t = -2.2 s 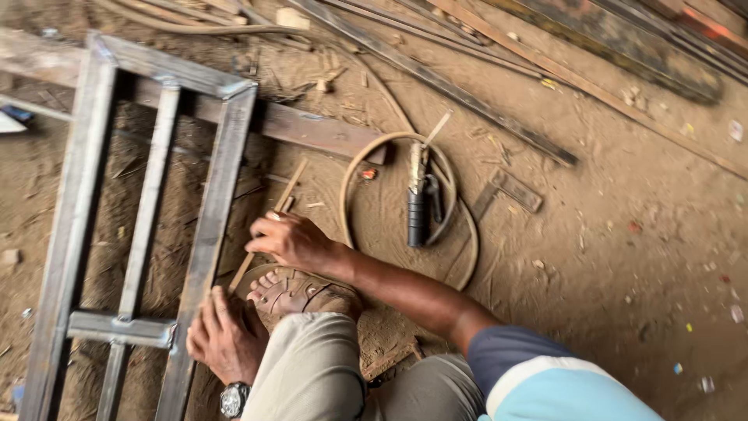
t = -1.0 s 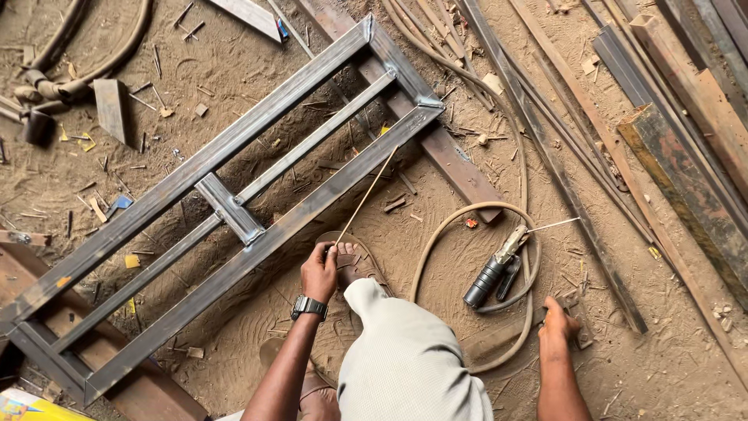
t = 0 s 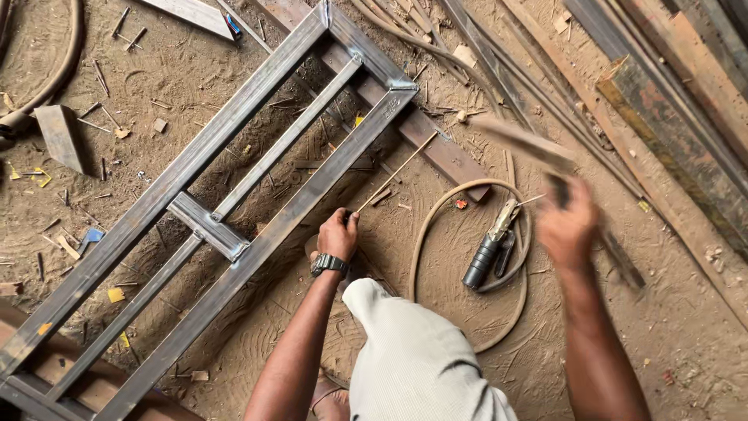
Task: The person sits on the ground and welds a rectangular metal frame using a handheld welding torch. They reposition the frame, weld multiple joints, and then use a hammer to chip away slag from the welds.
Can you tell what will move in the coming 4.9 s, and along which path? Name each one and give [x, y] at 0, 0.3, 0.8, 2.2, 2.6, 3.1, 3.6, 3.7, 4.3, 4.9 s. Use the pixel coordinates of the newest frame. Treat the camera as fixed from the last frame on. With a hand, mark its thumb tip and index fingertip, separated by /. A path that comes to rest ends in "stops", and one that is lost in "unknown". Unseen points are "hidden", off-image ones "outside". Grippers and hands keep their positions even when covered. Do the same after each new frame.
thin welding rod: [395, 173] [394, 175] [393, 177] [398, 162] [397, 162] [406, 156] [397, 167] [406, 160] stops
rusty metal try square: [532, 150] [458, 128] [470, 113] [462, 100] [457, 108] [467, 97] [457, 118] [470, 105] [463, 106] [474, 116]
left hand: [356, 210]/[348, 211] [355, 211]/[345, 213] [353, 211]/[342, 212] [358, 195]/[353, 205] [360, 191]/[353, 204] [370, 190]/[355, 197] [376, 191]/[363, 191] [376, 190]/[367, 188] [379, 190]/[365, 187] [378, 184]/[367, 182]
right hand: [554, 187]/[559, 174] [479, 162]/[485, 130] [486, 150]/[485, 113] [477, 134]/[492, 103] [477, 144]/[478, 107] [483, 131]/[492, 100] [472, 149]/[475, 113] [483, 137]/[496, 108] [473, 144]/[488, 112] [482, 154]/[499, 121]

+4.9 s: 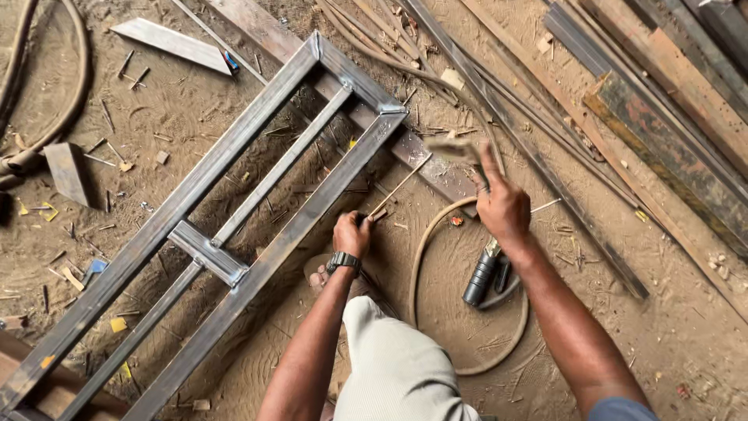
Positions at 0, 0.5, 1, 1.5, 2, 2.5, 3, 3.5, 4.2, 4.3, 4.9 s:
thin welding rod: [399, 187] [393, 193] [397, 192] [389, 198] [390, 200] [388, 204] [383, 210] [392, 204] stops
rusty metal try square: [458, 149] [441, 148] [462, 154] [457, 150] [432, 125] [423, 139] [413, 155] [424, 128] [423, 148] [414, 148] [425, 150]
left hand: [372, 212]/[362, 209] [369, 215]/[362, 216] [364, 225]/[358, 229] [357, 242]/[353, 250] [363, 236]/[358, 252] [363, 243]/[355, 248] [364, 242]/[356, 245] [367, 241]/[360, 243] [371, 239]/[364, 248] [369, 236]/[364, 247] [367, 234]/[363, 253]
right hand: [473, 179]/[487, 148] [467, 175]/[471, 145] [479, 181]/[476, 175] [443, 184]/[451, 184] [417, 157]/[426, 162] [419, 161]/[425, 147] [415, 173]/[418, 160] [418, 161]/[425, 160] [419, 160]/[426, 167] [422, 161]/[427, 164] [427, 167]/[428, 172]

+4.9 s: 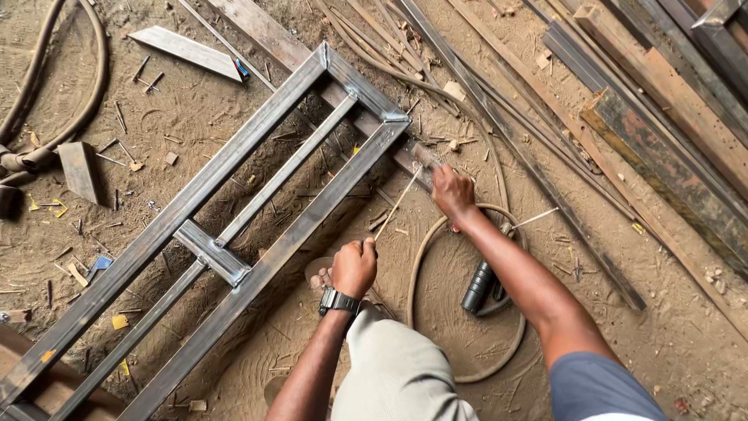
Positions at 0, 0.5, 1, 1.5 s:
thin welding rod: [397, 203] [393, 206] [385, 220] [399, 202]
rusty metal try square: [427, 157] [428, 178] [401, 188] [421, 152]
right hand: [428, 173]/[430, 178] [424, 180]/[422, 175] [417, 175]/[420, 182] [429, 173]/[427, 162]

